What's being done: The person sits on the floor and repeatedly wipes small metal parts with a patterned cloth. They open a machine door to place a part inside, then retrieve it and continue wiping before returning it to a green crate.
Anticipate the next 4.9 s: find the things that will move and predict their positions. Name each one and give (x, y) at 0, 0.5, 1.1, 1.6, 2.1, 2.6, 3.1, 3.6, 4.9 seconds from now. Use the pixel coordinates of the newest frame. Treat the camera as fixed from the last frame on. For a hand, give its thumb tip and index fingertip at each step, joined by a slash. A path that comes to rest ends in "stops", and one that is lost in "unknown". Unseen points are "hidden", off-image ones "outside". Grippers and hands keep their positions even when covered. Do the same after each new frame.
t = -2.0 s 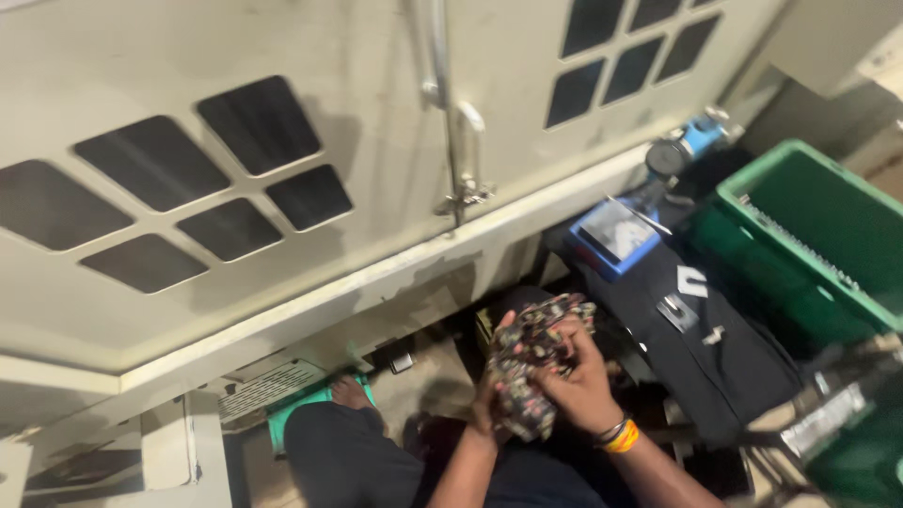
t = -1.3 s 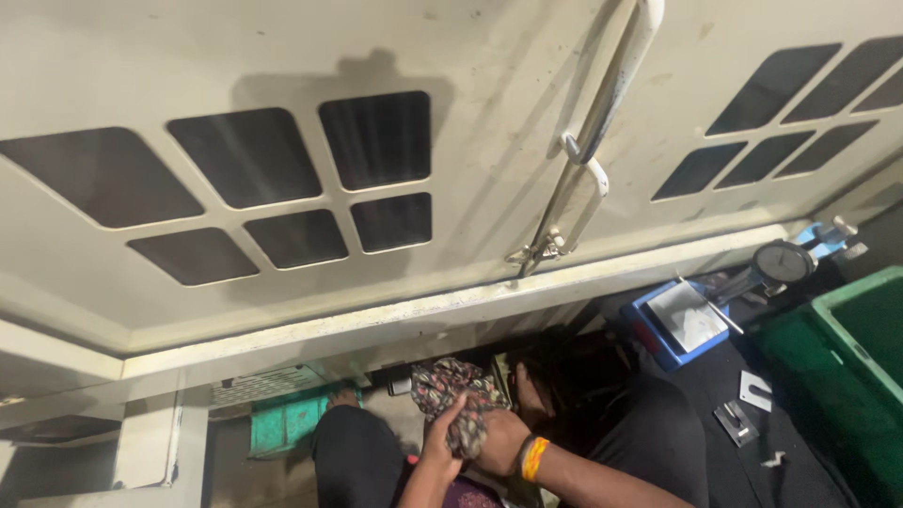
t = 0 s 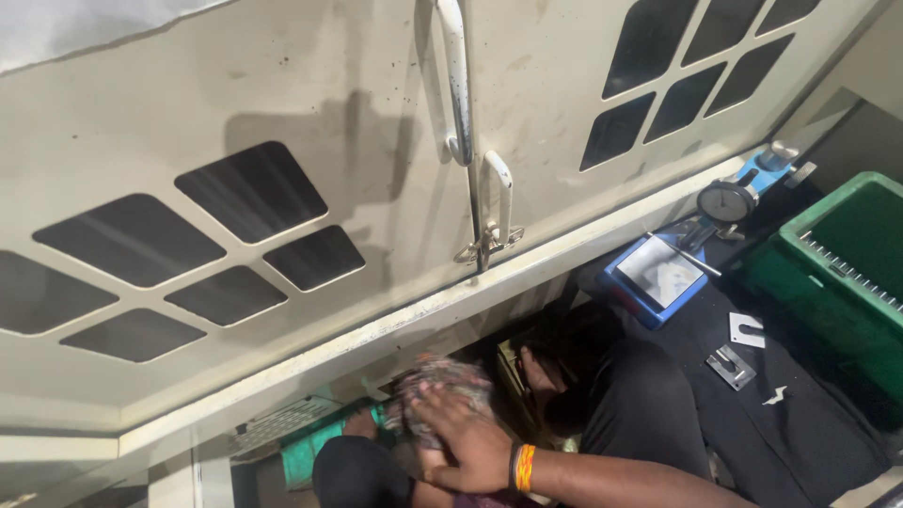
dark floral patterned cloth: (440, 392) (478, 401) (494, 406) (489, 431) (462, 424) (471, 397) (431, 407) (418, 394) (429, 390)
left hand: (457, 414)/(474, 407) (496, 404)/(503, 395) (471, 412)/(487, 396) (487, 418)/(500, 406) (477, 427)/(476, 411) (445, 395)/(475, 386) (421, 397)/(436, 371) (400, 392)/(429, 377) (433, 388)/(448, 377)
right hand: (435, 469)/(422, 397) (481, 344)/(474, 349) (448, 427)/(446, 375) (449, 384)/(448, 352) (449, 407)/(437, 398) (470, 356)/(478, 351) (426, 434)/(439, 397) (456, 424)/(441, 395) (441, 437)/(410, 394)

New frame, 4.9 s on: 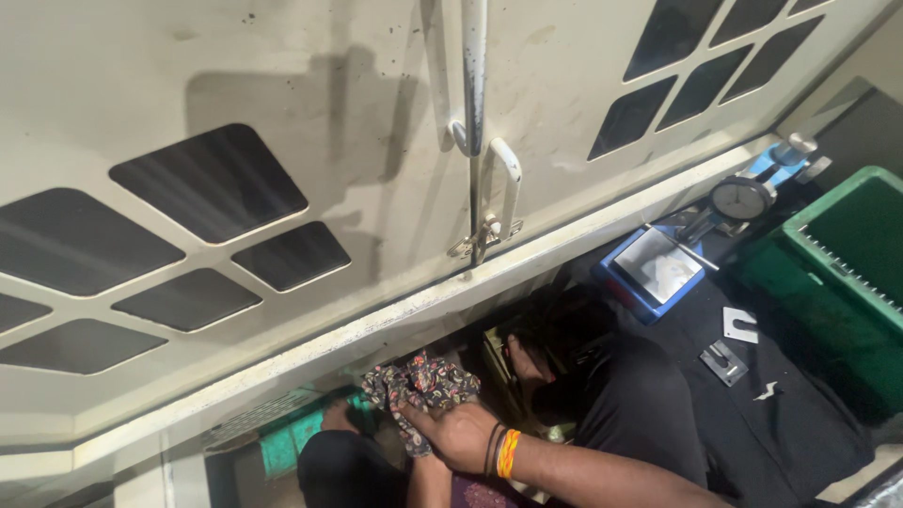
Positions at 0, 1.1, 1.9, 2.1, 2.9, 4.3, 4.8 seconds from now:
dark floral patterned cloth: (420, 391) (456, 388) (433, 383) (418, 388) (434, 385) (424, 422) (427, 392)
left hand: (423, 386)/(439, 374) (464, 397)/(451, 374) (408, 394)/(434, 367) (398, 396)/(417, 366) (417, 397)/(437, 365) (403, 397)/(424, 375) (400, 402)/(425, 376)
right hand: (435, 444)/(401, 400) (446, 371)/(437, 363) (432, 428)/(426, 380) (420, 454)/(418, 397) (423, 414)/(428, 355) (427, 457)/(406, 379) (427, 422)/(424, 365)

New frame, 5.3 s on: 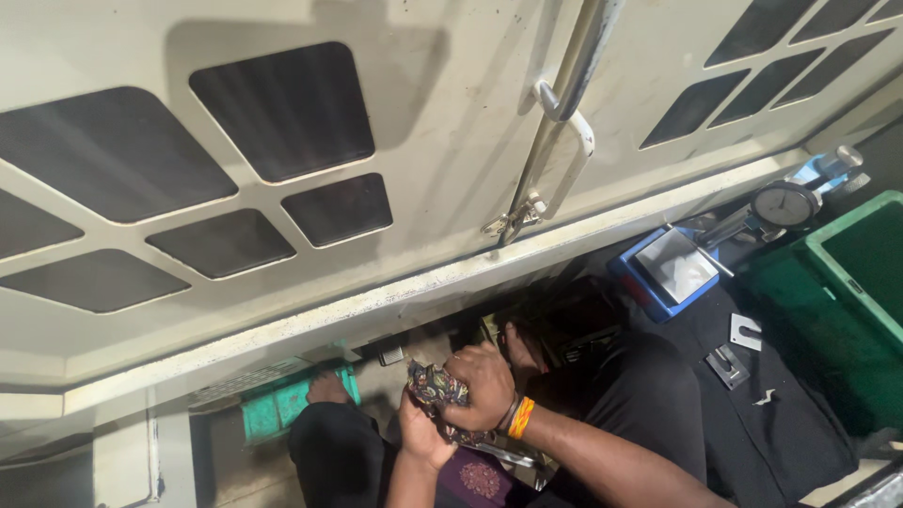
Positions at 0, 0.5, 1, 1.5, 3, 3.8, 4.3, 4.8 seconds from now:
dark floral patterned cloth: (440, 392) (424, 388) (424, 379) (431, 386) (431, 406) (442, 405) (458, 384) (452, 377)
left hand: (413, 378)/(445, 371) (413, 375)/(441, 356) (411, 381)/(427, 354) (388, 395)/(425, 369) (413, 387)/(434, 367) (411, 386)/(450, 357) (425, 385)/(461, 360) (424, 377)/(454, 349)
right hand: (445, 408)/(454, 381) (426, 416)/(428, 365) (420, 423)/(401, 409) (425, 422)/(426, 397) (430, 435)/(421, 403) (428, 417)/(437, 397) (436, 391)/(445, 377) (439, 395)/(435, 384)

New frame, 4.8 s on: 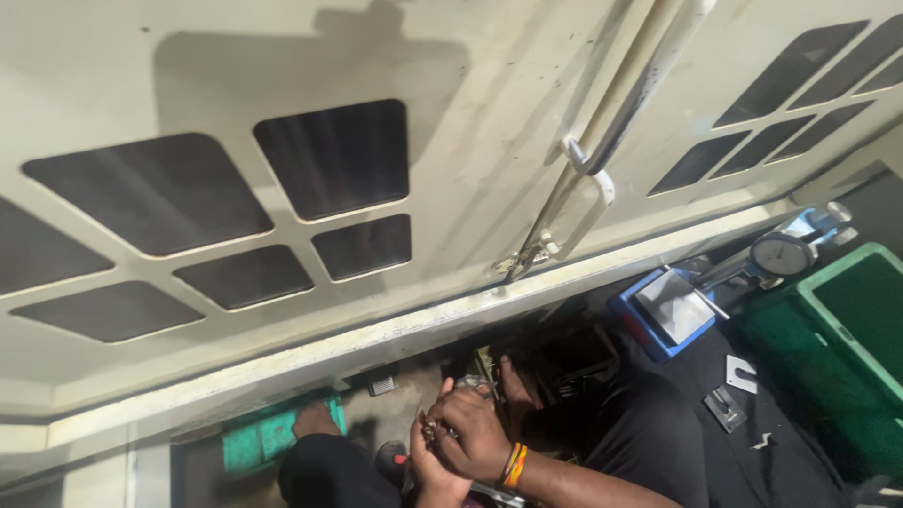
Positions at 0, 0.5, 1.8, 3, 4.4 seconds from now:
dark floral patterned cloth: (449, 412) (430, 427) (417, 431) (450, 451) (476, 426)
left hand: (418, 411)/(451, 382) (409, 403)/(427, 390) (381, 405)/(406, 387) (424, 422)/(444, 414) (469, 413)/(473, 411)
right hand: (438, 432)/(434, 419) (427, 452)/(414, 404) (437, 476)/(417, 404) outside/(463, 451) (489, 506)/(492, 451)

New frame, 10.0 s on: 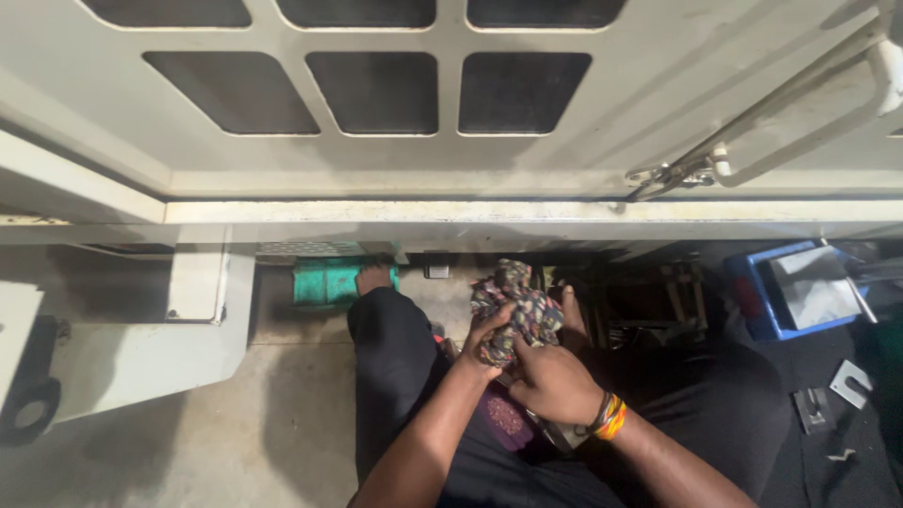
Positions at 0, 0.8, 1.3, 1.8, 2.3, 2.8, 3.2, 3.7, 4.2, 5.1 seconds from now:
dark floral patterned cloth: (514, 312) (480, 303) (486, 302) (491, 305) (498, 311) (510, 325) (518, 314) (520, 327) (540, 312) (566, 320)
left hand: (508, 312)/(527, 287) (446, 296)/(470, 273) (450, 295)/(475, 270) (456, 295)/(480, 273) (476, 295)/(492, 283) (487, 305)/(498, 299) (482, 311)/(503, 303) (487, 343)/(504, 332) (514, 355)/(516, 343) (535, 356)/(539, 326)
right hand: (517, 385)/(515, 350) (507, 399)/(497, 324) (501, 403)/(495, 327) (500, 408)/(499, 328) (500, 410)/(508, 338) (513, 418)/(519, 348) (537, 373)/(547, 294) (525, 345)/(539, 298) (534, 328)/(532, 308) (545, 342)/(549, 316)

